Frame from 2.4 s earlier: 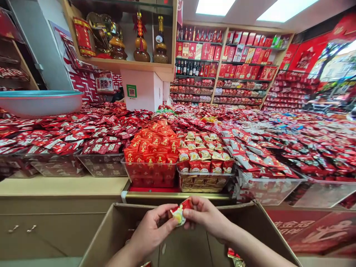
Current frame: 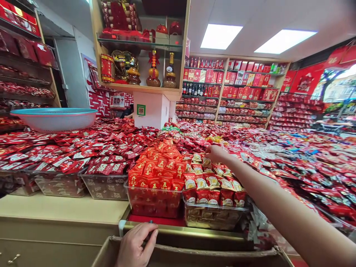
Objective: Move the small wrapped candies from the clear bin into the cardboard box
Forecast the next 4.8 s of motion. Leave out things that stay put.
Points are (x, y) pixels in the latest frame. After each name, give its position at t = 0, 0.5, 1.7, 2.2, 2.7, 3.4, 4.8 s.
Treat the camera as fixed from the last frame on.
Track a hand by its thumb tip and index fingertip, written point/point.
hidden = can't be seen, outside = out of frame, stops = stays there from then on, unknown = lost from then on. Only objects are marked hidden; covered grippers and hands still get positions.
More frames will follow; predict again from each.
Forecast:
left hand: (155, 233)/(158, 230) (155, 234)/(158, 230) (156, 236)/(159, 235) (156, 238)/(160, 237) (156, 237)/(164, 234) (177, 257)/(186, 257) (155, 234)/(161, 229)
right hand: (206, 156)/(206, 155) (190, 159)/(190, 157) unknown

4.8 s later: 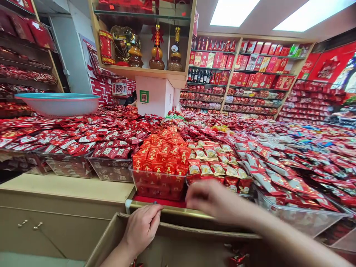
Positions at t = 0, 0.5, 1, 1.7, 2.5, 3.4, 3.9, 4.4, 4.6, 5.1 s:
red and gold wrapped candy: hidden hidden outside (182, 250) (233, 144) hidden hidden hidden hidden hidden
red and gold wrapped candy: hidden hidden hidden hidden hidden hidden hidden hidden (194, 251) (194, 241)
left hand: (158, 213)/(164, 209) (157, 213)/(163, 210) (158, 212)/(164, 207) (179, 228)/(179, 237) (157, 207)/(158, 202) (159, 213)/(161, 208) (161, 213)/(163, 209) (165, 220)/(168, 215) (188, 250)/(193, 237) (187, 233)/(195, 238)

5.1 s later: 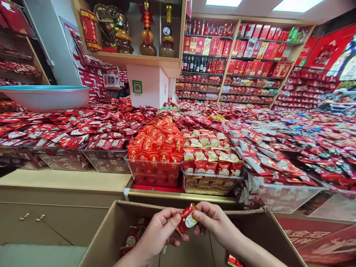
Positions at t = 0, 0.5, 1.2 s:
left hand: (181, 213)/(189, 217) (185, 224)/(183, 210) (188, 236)/(192, 218)
right hand: (193, 212)/(193, 220) (199, 207)/(189, 210) (189, 230)/(190, 219)

